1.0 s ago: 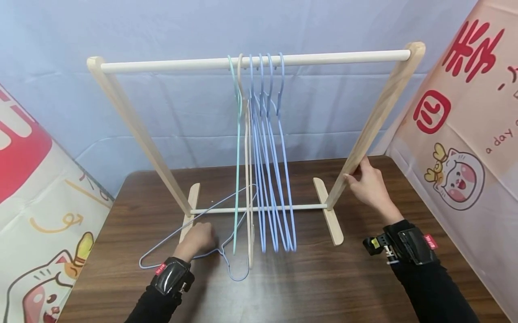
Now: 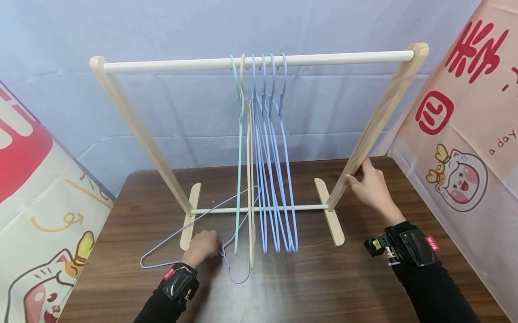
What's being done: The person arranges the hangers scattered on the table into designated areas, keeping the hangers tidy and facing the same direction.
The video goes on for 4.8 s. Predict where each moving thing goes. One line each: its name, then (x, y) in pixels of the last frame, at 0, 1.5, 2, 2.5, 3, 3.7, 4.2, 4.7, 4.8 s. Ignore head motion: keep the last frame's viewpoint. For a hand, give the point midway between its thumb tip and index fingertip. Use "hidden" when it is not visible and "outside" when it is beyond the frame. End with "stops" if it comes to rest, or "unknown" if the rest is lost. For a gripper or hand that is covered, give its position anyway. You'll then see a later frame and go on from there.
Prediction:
light blue wire hanger: (209, 233) (202, 226) (199, 225) (196, 225) (198, 223) (198, 209) (199, 199) (199, 195) (199, 194)
left hand: (219, 250) (219, 238) (215, 231) (209, 221) (203, 217) (200, 207) (199, 198) (196, 192) (197, 190)

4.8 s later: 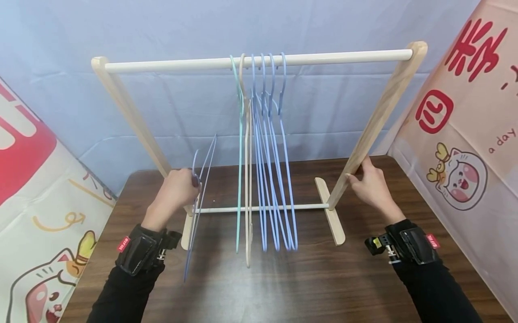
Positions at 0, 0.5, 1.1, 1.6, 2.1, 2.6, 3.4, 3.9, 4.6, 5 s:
light blue wire hanger: (200, 193) (200, 184) (206, 172) (209, 161) (215, 150) (218, 141) (221, 136) (226, 137) (231, 140) (233, 146)
left hand: (197, 189) (200, 183) (204, 171) (211, 159) (219, 146) (221, 132) (228, 125) (232, 124) (239, 126) (240, 129)

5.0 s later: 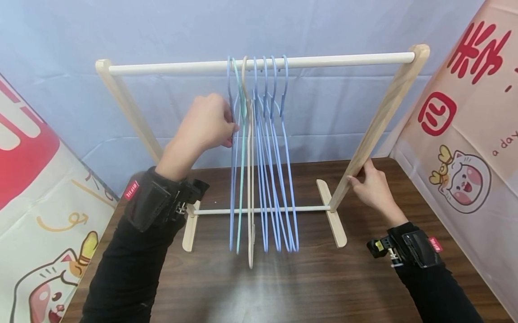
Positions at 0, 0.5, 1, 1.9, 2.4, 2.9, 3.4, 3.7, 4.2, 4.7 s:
left hand: (242, 131) (242, 133) (242, 133) (241, 131) (236, 132) (224, 138) (221, 146) (219, 152) (216, 157) (212, 163)

